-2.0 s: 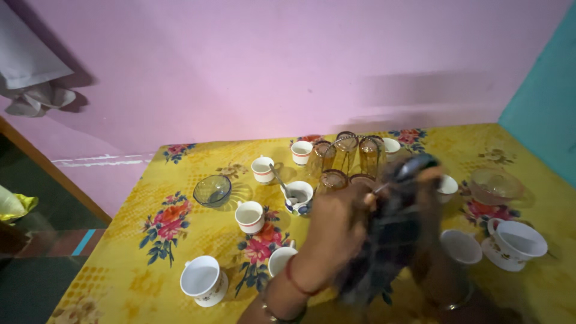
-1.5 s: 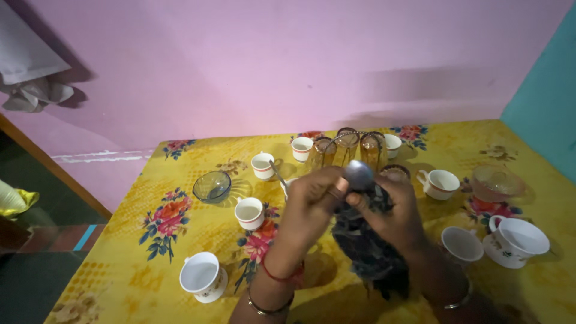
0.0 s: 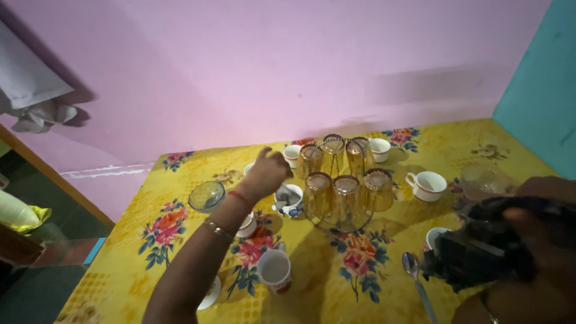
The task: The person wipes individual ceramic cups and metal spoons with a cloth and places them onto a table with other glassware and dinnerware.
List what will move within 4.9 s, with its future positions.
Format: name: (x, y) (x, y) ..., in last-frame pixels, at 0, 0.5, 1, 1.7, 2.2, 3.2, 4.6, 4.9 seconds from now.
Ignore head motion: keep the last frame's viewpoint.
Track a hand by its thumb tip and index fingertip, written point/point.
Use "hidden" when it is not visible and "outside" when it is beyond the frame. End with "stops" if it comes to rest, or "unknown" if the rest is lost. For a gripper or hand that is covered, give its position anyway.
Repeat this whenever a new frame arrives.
dark checked cloth: (481, 248) (517, 255) (515, 255) (513, 257) (513, 255) (393, 251) (395, 233) (361, 215)
metal spoon: (418, 283) (424, 274) (418, 272) (427, 286) (424, 290) (368, 208) hidden (374, 171)
left hand: (284, 179)/(292, 180) (415, 288)/(425, 276) (424, 317)/(412, 306) (418, 300)/(412, 290) (429, 308)/(418, 294) (341, 234)/(348, 224) (372, 221)/(367, 210) (357, 201)/(355, 207)
right hand: (502, 213)/(504, 210) outside (569, 217)/(572, 220) (571, 214)/outside (557, 212)/outside (379, 239)/(363, 215) (441, 189)/(403, 197) (379, 180)/(375, 179)

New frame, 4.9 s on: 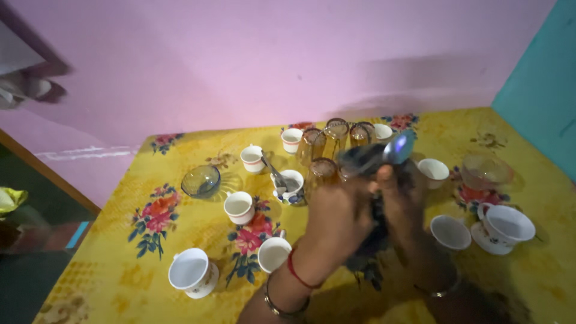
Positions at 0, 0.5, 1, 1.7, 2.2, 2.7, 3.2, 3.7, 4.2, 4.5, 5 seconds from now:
dark checked cloth: (373, 202) (369, 236) (383, 195) (362, 230) (364, 243) (426, 225) (462, 224) (461, 217) (460, 221) (464, 222) (463, 225)
metal spoon: (392, 157) (314, 162) (346, 164) (390, 167) (323, 155) (294, 138) (291, 179) (283, 169) (279, 170) (281, 176) (285, 181)
left hand: (373, 188)/(369, 194) (328, 172)/(337, 173) (344, 201)/(350, 184) (372, 178)/(360, 171) (333, 171)/(346, 170) (276, 153)/(281, 146) (290, 160)/(290, 163) (276, 153)/(269, 144) (264, 154)/(259, 152) (266, 167)/(262, 174) (271, 168)/(268, 170)
right hand: (396, 166)/(388, 164) (341, 195)/(340, 177) (400, 171)/(410, 155) (380, 177)/(394, 163) (335, 202)/(340, 187) (414, 187)/(421, 176) (455, 182)/(473, 165) (456, 179)/(476, 161) (452, 190)/(471, 170) (455, 186)/(473, 169) (457, 190)/(477, 173)

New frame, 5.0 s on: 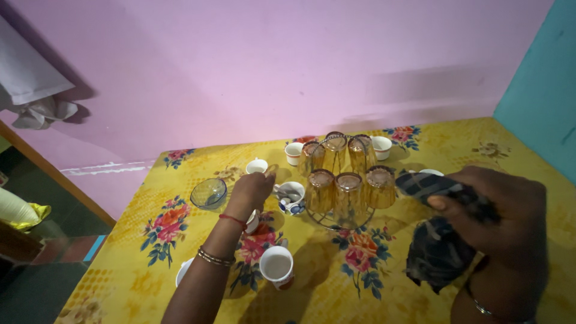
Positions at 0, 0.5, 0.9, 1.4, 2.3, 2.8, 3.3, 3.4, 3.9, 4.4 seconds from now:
dark checked cloth: (441, 232) (443, 229) (443, 229) (441, 231) (438, 233) (439, 232) (418, 230) (421, 232) (437, 230) (474, 240)
metal spoon: (284, 193) (289, 181) (293, 179) (289, 179) (283, 190) (280, 197) (279, 189) (280, 189) (283, 197) (281, 200)
left hand: (271, 181)/(268, 182) (283, 170)/(282, 172) (285, 168)/(286, 157) (288, 201)/(280, 191) (296, 194)/(290, 190) (273, 185)/(277, 184) (271, 173)/(274, 170) (275, 172)/(276, 172) (272, 193)/(283, 187) (274, 220)/(274, 215)
right hand: (435, 199)/(452, 183) (436, 200)/(453, 183) (434, 198)/(451, 183) (432, 199)/(447, 184) (428, 205)/(444, 188) (429, 201)/(443, 187) (398, 200)/(411, 180) (399, 202)/(411, 180) (423, 199)/(436, 185) (474, 201)/(487, 190)

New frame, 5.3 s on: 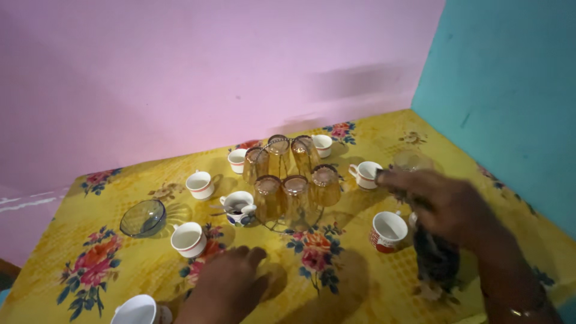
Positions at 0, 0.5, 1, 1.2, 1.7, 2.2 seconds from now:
dark checked cloth: (436, 248) (450, 291) (445, 277) (441, 276) (438, 282) (442, 279)
white mug with red print: (233, 282) (235, 281) (260, 275) (264, 276) stops
white mug with red pattern: (388, 231) (385, 230) (348, 247) stops
left hand: (266, 280)/(262, 257) (235, 308)/(238, 287) (256, 300)/(258, 291) (261, 299)/(262, 286) (267, 298)/(263, 282) (260, 308)/(247, 271)
right hand: (414, 197)/(401, 176) (394, 248)/(383, 231) (367, 265)/(350, 251) (362, 266)/(346, 253) (362, 270)/(347, 253) (359, 270)/(348, 247)

